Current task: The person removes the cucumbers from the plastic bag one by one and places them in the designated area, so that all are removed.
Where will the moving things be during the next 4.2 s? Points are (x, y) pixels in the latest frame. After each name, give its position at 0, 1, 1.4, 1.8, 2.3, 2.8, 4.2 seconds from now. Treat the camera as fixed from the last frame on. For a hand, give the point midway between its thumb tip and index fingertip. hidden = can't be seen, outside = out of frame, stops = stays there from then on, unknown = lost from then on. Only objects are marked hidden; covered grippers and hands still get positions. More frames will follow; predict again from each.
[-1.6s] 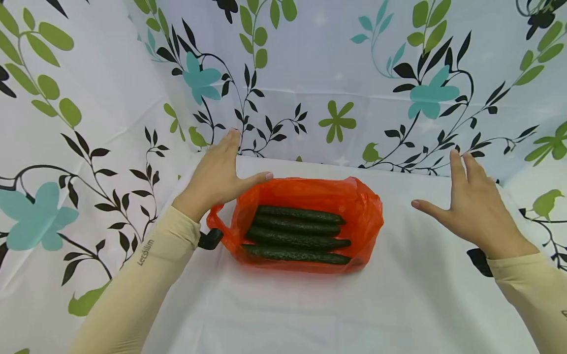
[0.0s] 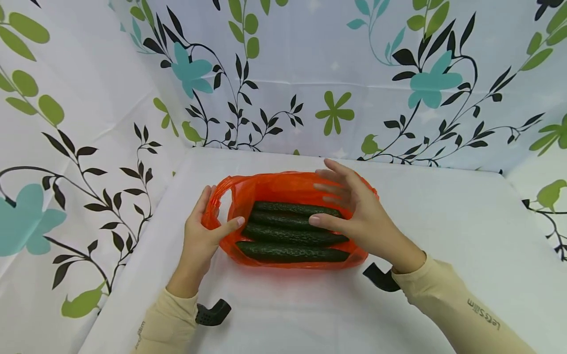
left hand: (220, 200) (222, 215) (223, 216) (226, 220) (226, 222) (227, 222) (218, 220)
right hand: (316, 188) (279, 225) (278, 241) (279, 249) (279, 254) (282, 252) (294, 246)

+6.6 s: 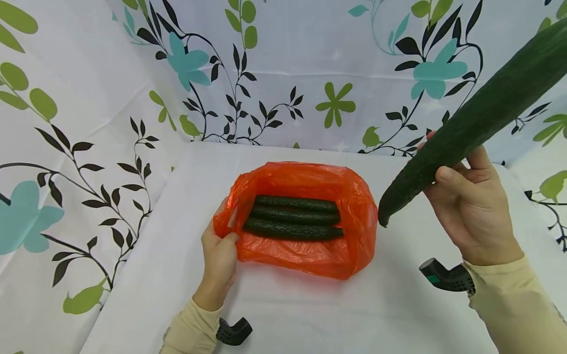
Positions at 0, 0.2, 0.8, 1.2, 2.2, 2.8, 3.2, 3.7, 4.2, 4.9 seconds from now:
long green cucumber: (470, 128) (473, 126) (437, 163) (435, 180) (438, 202) (436, 202) stops
right hand: (438, 146) (438, 149) (432, 171) (428, 183) (426, 203) (422, 202) (422, 200) (419, 200) (411, 191) (357, 189)

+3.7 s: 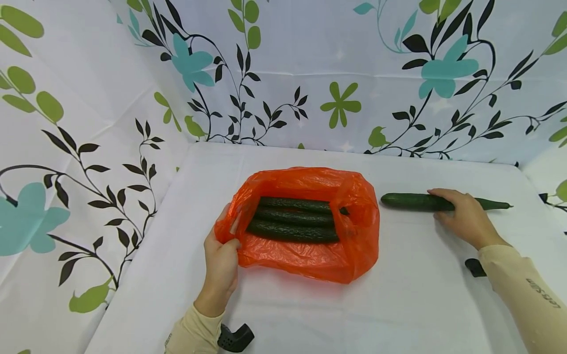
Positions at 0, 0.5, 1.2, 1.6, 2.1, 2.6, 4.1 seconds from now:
right hand: (427, 203) (418, 193) (361, 191) (329, 203) (298, 204) (296, 207) (290, 234)

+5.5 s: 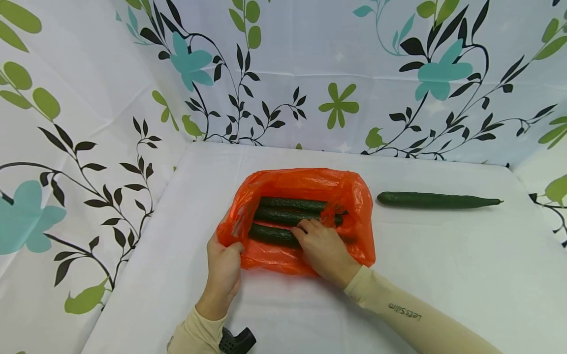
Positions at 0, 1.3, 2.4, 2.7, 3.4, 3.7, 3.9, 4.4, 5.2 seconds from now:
long green cucumber: (295, 239) (295, 238) (395, 144) (451, 138) (472, 162) (465, 166) (454, 172) (433, 210) (443, 220)
right hand: (292, 237) (311, 241) (373, 197) (414, 186) (450, 186) (449, 193) (447, 199) (436, 216) (440, 223)

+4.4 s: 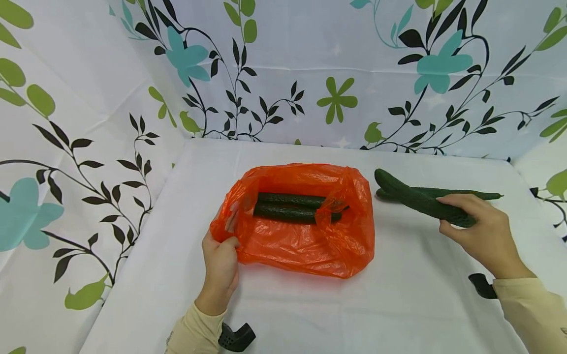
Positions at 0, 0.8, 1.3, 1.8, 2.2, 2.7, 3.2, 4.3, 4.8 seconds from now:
long green cucumber: (431, 205) (441, 215) (444, 215) (441, 213) stops
right hand: (435, 211) (439, 218) (442, 218) (440, 217) (438, 216) (424, 202) (382, 187) (291, 198) (276, 214)

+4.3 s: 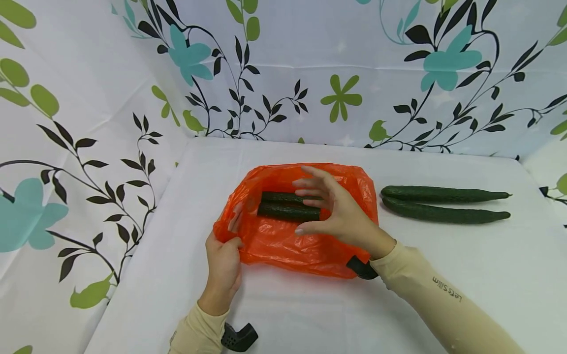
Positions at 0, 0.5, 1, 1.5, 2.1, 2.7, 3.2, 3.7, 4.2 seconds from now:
long green cucumber: (299, 213) (299, 213) (299, 213) (300, 214) (300, 216) (302, 218) (294, 227) (293, 230) (288, 217)
right hand: (294, 198) (279, 214) (282, 215) (285, 216) (288, 216) (297, 218) (301, 228) stops

